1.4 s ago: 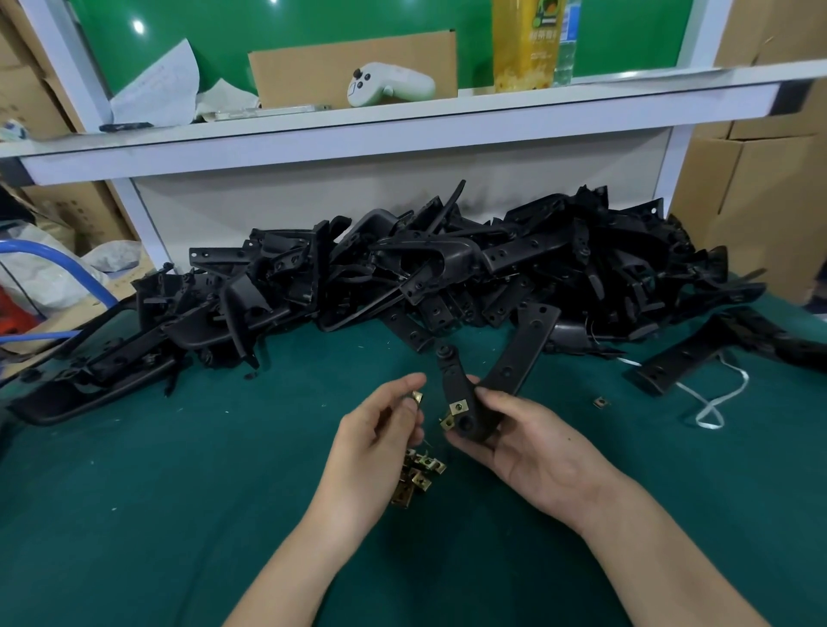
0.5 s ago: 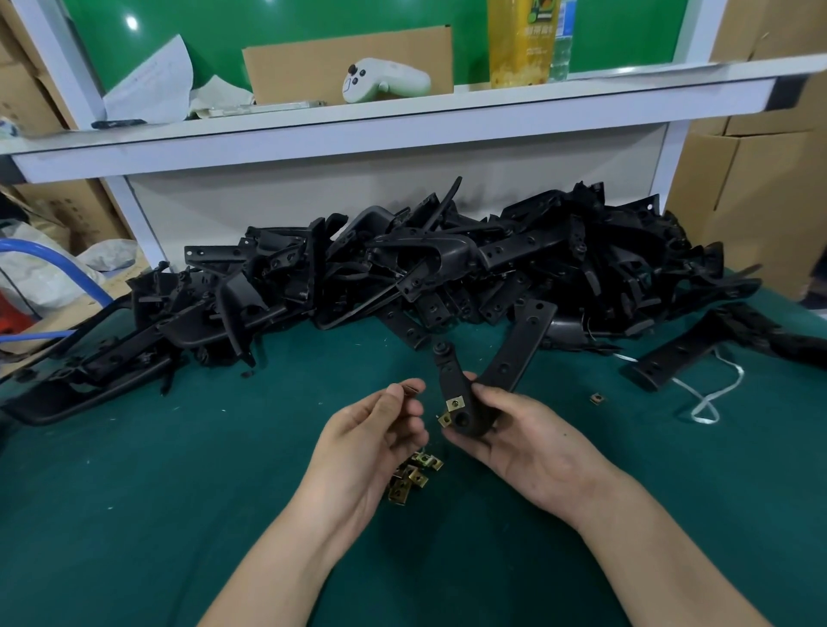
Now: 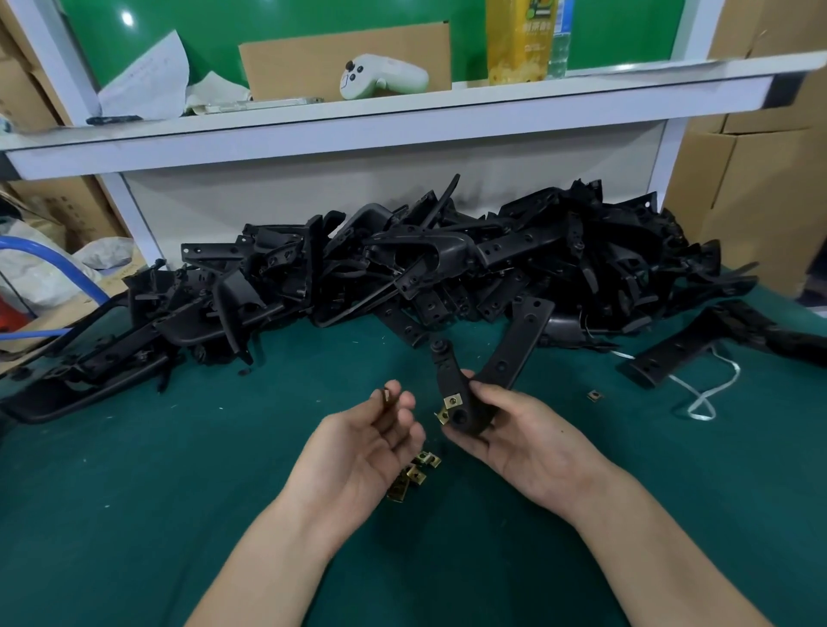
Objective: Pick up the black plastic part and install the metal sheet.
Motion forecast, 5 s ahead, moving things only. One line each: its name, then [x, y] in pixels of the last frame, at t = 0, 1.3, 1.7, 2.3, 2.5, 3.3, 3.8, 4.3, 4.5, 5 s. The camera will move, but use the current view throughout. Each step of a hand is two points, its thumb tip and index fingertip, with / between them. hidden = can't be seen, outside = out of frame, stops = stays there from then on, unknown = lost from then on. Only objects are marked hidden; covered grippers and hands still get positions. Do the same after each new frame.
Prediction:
small brass metal clip: [386, 394] [415, 389] [424, 386] [436, 391] [435, 391] [435, 389] [411, 396] [420, 391] [443, 367] [443, 367]
left hand: [393, 396]/[407, 387] [406, 392]/[419, 380] [414, 392]/[432, 396] [425, 393]/[444, 400] [423, 392]/[443, 402] [430, 391]/[453, 399] [437, 395]/[432, 438] [445, 392]/[453, 410] [414, 391]/[442, 362] [449, 398]/[453, 368]
right hand: [466, 387]/[447, 377] [458, 391]/[443, 375] [465, 374]/[445, 375] [463, 378]/[443, 380] [461, 379]/[441, 382] [454, 374]/[441, 379] [447, 379]/[434, 377] [448, 377]/[429, 375] [461, 372]/[423, 375] [466, 370]/[444, 361]

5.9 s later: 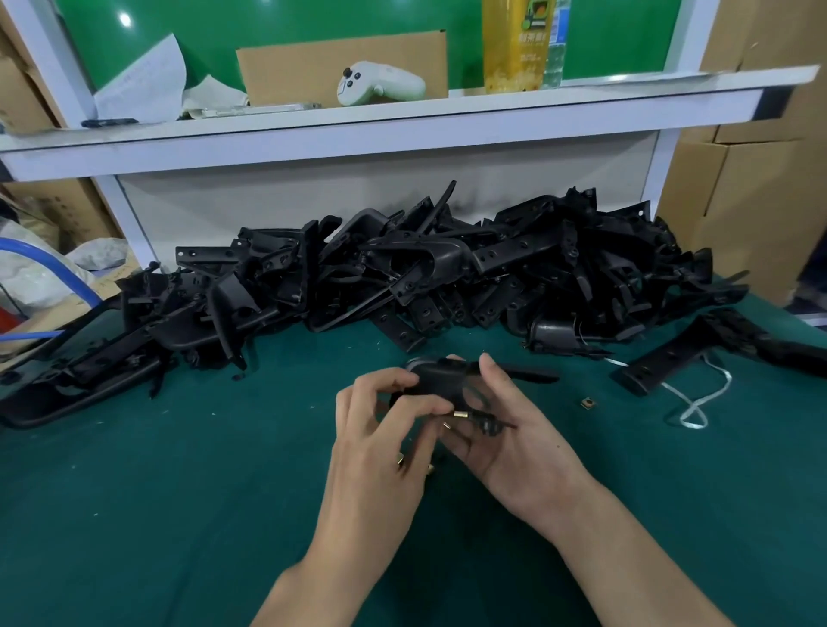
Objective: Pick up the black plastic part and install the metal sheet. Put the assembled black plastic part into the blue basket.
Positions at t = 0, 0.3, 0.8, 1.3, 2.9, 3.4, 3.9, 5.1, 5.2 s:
black L-shaped plastic bracket: [459, 383] [458, 372] [464, 382] [455, 387] outside [777, 472] stops
black L-shaped plastic bracket: [687, 343] [687, 343] [687, 343] [687, 343] [687, 343] [687, 343] [687, 343] [670, 349] [674, 349]
small brass metal clip: [461, 415] [448, 418] [435, 355] [425, 338] hidden hidden hidden hidden hidden
left hand: [436, 422]/[443, 402] [421, 419]/[436, 399] [414, 390]/[409, 375] [407, 389]/[391, 369] [742, 470]/[743, 500] [563, 433]/[566, 418] [449, 468]/[429, 397] [450, 436]/[442, 419] [449, 436]/[446, 421]
right hand: [480, 353]/[430, 364] [483, 354]/[455, 336] [462, 363]/[428, 375] [440, 383]/[421, 395] [803, 461]/[817, 419] [565, 382]/[561, 357] [431, 394]/[425, 366] [546, 382]/[565, 355] [551, 380]/[564, 356]

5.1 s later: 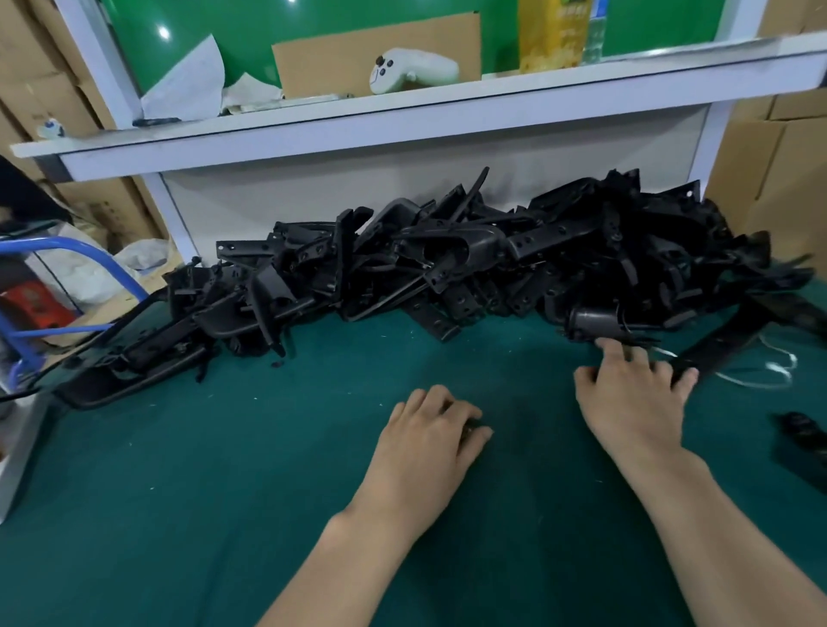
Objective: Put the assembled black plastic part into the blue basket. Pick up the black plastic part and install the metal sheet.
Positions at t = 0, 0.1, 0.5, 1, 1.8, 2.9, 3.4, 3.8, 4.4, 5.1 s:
black L-shaped plastic bracket: [726, 336] [731, 336] [744, 340] [727, 334] [710, 349] [518, 330] [515, 328] [508, 344] [499, 364] [500, 359]
left hand: [490, 423]/[480, 406] [489, 423]/[484, 409] [494, 431]/[487, 419] [482, 416]/[480, 418] [462, 403]/[477, 386] [471, 427]/[464, 403] [476, 433]/[471, 439] [464, 408]/[472, 404] [432, 387]/[451, 369] [422, 395]/[455, 368]
right hand: [589, 371]/[609, 343] [595, 368]/[608, 344] [610, 368]/[635, 341] [638, 377]/[646, 338] [650, 373]/[696, 333] [533, 389]/[533, 346] [552, 370]/[549, 331] [552, 369]/[550, 345] [531, 382]/[543, 355] [533, 380]/[546, 353]

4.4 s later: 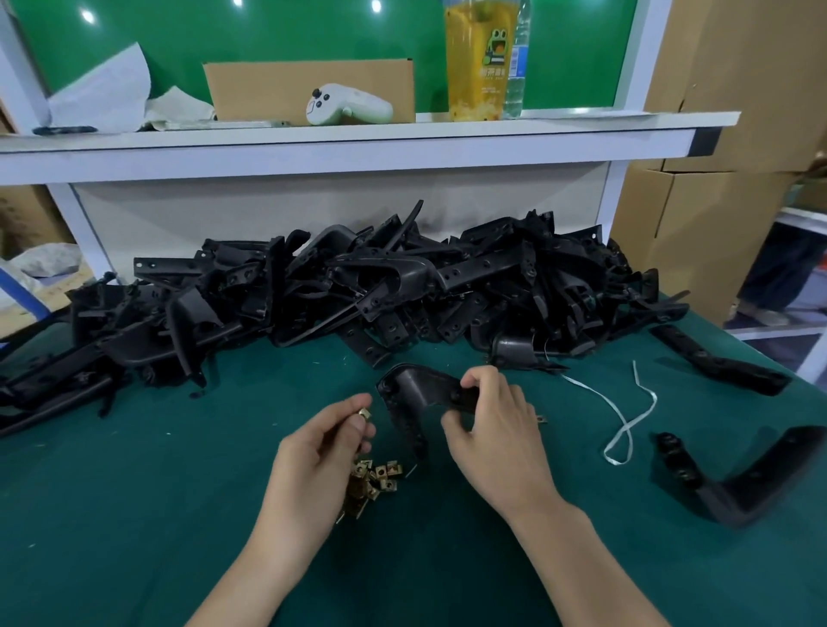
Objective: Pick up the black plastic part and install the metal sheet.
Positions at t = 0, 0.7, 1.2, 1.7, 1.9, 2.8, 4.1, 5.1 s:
black L-shaped plastic bracket: [424, 393] [424, 388] [426, 385] [426, 386] [426, 387] [428, 390] [455, 382] [421, 415]
small brass metal clip: [364, 414] [357, 417] [338, 423] [328, 417] [333, 408] hidden [352, 411] [353, 402]
left hand: [354, 420]/[373, 402] [344, 428]/[376, 401] [333, 436]/[355, 410] [328, 438]/[350, 405] [335, 415]/[353, 397] [338, 444]/[348, 428] [340, 409]/[359, 405] [350, 415]/[358, 396]
right hand: [451, 411]/[462, 385] [453, 409]/[464, 383] [454, 407]/[466, 379] [454, 406]/[465, 381] [456, 408]/[467, 382] [456, 408]/[466, 383] [470, 398]/[471, 399] [443, 418]/[432, 416]

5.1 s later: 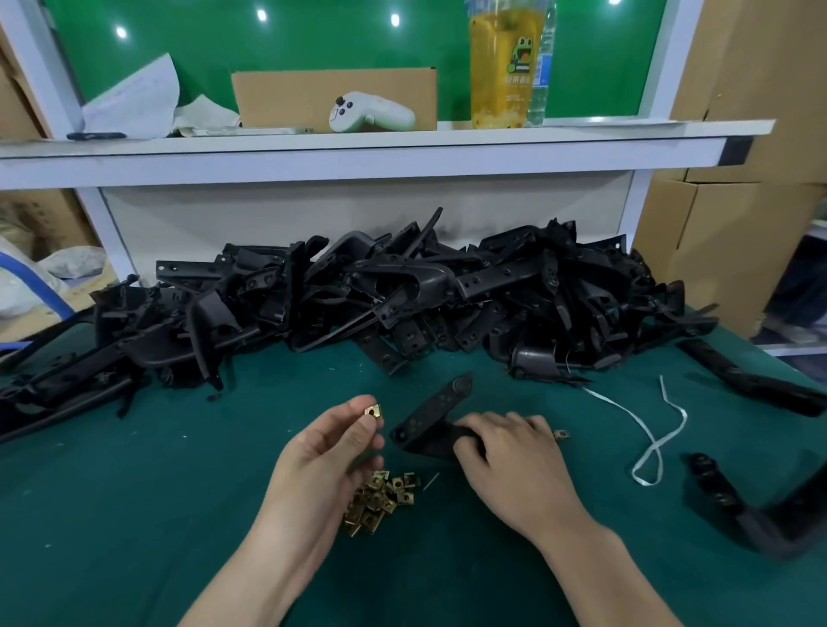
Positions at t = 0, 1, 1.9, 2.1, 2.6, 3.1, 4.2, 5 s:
small brass metal clip: [372, 411] [401, 424] [411, 424] [418, 411] [416, 419] stops
small brass metal clip: hidden hidden hidden hidden hidden [368, 450] [364, 420] [340, 417]
left hand: [369, 424]/[377, 405] [411, 441]/[405, 409] [418, 468]/[393, 424] [411, 527]/[404, 452] [404, 478]/[401, 471] [360, 432]/[381, 425] [360, 437]/[375, 407] [340, 425]/[349, 400]
right hand: [463, 431]/[451, 428] [432, 443]/[437, 426] [438, 436]/[443, 424] [444, 425]/[451, 415] [441, 433]/[445, 418] stops

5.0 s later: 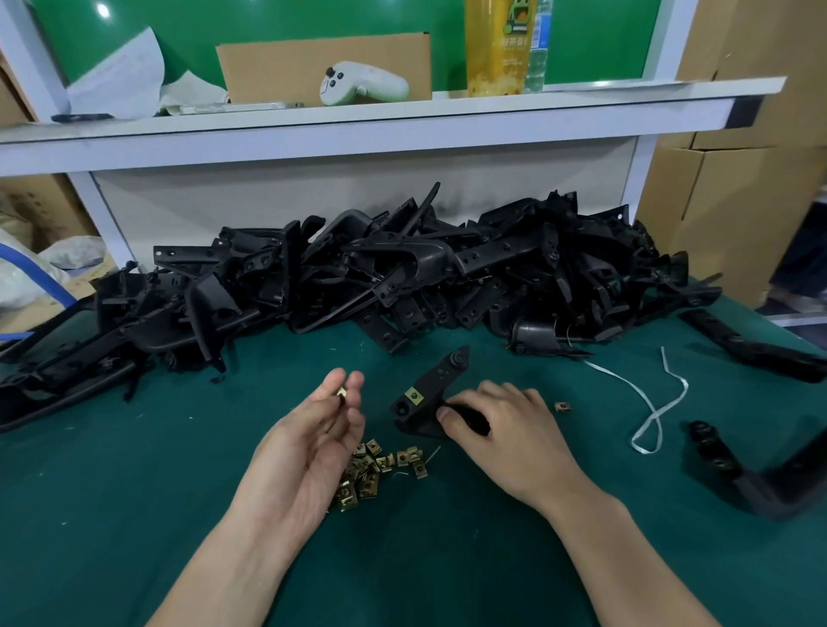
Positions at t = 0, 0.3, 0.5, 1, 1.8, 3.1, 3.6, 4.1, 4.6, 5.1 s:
black L-shaped plastic bracket: [439, 405] [439, 405] [439, 405] [438, 404] [438, 405] [436, 409] [440, 405] [443, 406] [487, 414] [788, 458]
small brass metal clip: [341, 393] [341, 392] [345, 388] [350, 383] [340, 388] [425, 380] [432, 383] [433, 388] [470, 381] [758, 423]
left hand: [341, 401]/[349, 376] [340, 405]/[349, 374] [344, 407]/[352, 372] [338, 385]/[363, 380] [340, 395]/[354, 366] [417, 370]/[423, 368] [441, 396]/[431, 365] [451, 402]/[432, 398] [487, 391]/[475, 390] [809, 426]/[770, 448]
right hand: [441, 409]/[439, 404] [441, 408]/[439, 404] [441, 409]/[439, 404] [441, 408]/[440, 405] [440, 409]/[438, 404] [435, 417]/[433, 404] [441, 416]/[434, 398] [441, 417]/[434, 405] [526, 379]/[519, 335] outside

